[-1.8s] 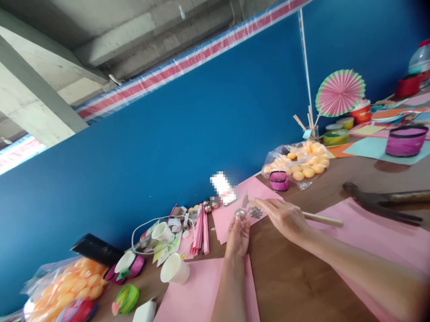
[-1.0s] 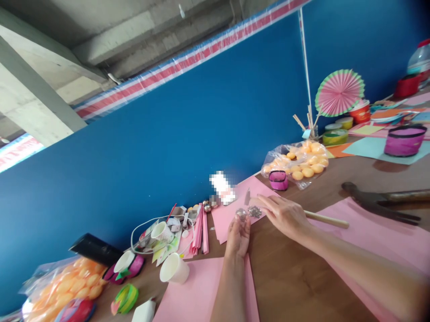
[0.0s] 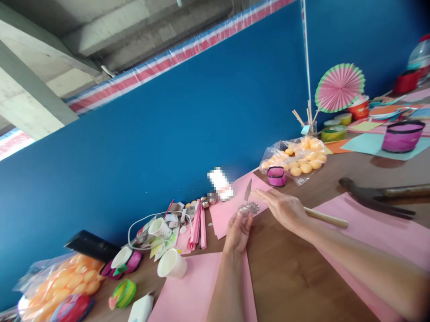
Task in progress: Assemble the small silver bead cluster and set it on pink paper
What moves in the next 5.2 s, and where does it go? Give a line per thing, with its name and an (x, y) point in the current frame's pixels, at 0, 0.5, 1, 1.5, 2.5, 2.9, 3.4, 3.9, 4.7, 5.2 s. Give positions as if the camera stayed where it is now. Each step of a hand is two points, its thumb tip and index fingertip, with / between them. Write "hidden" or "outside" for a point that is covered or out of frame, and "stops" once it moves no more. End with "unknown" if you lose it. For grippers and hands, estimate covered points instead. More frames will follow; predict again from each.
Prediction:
left hand: (241, 212)/(244, 210) (240, 211)/(243, 210) (236, 211)/(241, 208) (237, 211)/(244, 209) (239, 212)/(244, 209) (240, 213)/(243, 210) (238, 211)/(241, 208) (237, 211)/(242, 209) (233, 209)/(239, 206) (236, 211)/(236, 204)
right hand: (267, 200)/(256, 189) (266, 201)/(256, 192) (266, 201)/(256, 190) (266, 203)/(254, 194) (267, 201)/(255, 191) (266, 201)/(255, 190) (262, 206)/(253, 197) (263, 206)/(255, 199) stops

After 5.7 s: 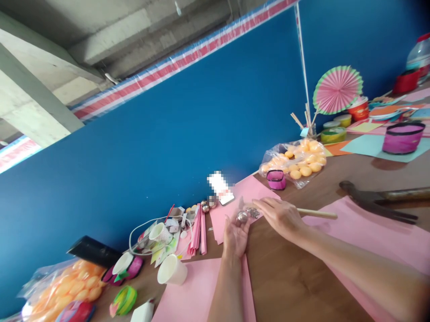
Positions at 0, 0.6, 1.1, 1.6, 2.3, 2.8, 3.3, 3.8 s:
small hammer with light wooden handle: (287, 209) (287, 210) (286, 212) (287, 211) (287, 210) (287, 212) (288, 211) (305, 206)
right hand: (263, 209)/(253, 203) (262, 208)/(254, 202) (261, 211)/(252, 205) (263, 209)/(253, 201) (262, 208)/(253, 201) (262, 209)/(253, 202) (263, 207)/(254, 200) (274, 197)/(272, 194)

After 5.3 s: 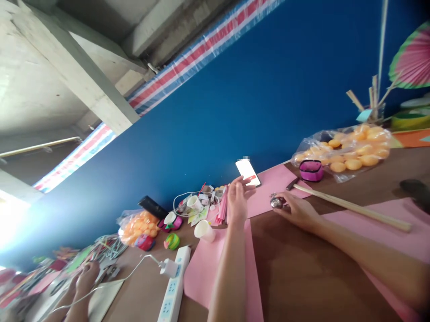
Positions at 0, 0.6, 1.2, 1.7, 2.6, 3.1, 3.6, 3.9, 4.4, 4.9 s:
shiny silver ball: (276, 203) (268, 217) (261, 198) (278, 272) (276, 280) (275, 284) (292, 284) (363, 274) (359, 247) (381, 250)
pink paper sheet: (218, 273) (218, 273) (218, 273) (218, 273) (216, 288) (213, 293) (215, 311) (224, 301) (286, 261) (286, 261)
left hand: (239, 183)/(243, 176) (218, 183)/(222, 172) (216, 190)/(224, 181) (218, 187)/(225, 179) (220, 192)/(225, 187) (209, 182)/(215, 177) (226, 254)/(228, 243) (243, 288)/(238, 260) (244, 285)/(237, 259) unknown
right hand: (278, 206)/(276, 197) (271, 224)/(261, 209) (260, 201)/(258, 197) (287, 284)/(247, 249) (287, 304)/(261, 277) (289, 306)/(274, 286) (298, 294)/(271, 264) (368, 289)/(360, 278) (358, 250)/(363, 252) (381, 258)/(374, 255)

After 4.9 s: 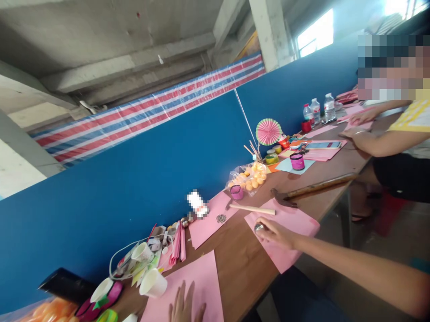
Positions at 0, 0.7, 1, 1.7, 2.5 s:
shiny silver ball: (259, 228) (292, 195) (291, 193) (287, 186) (274, 197)
large dark claw hammer: (310, 189) (313, 186) (314, 185) (304, 178) (301, 179)
right hand: (259, 232)/(259, 232) (290, 198)/(287, 193) (289, 196)/(288, 194) (285, 186)/(285, 187) (273, 198)/(270, 193)

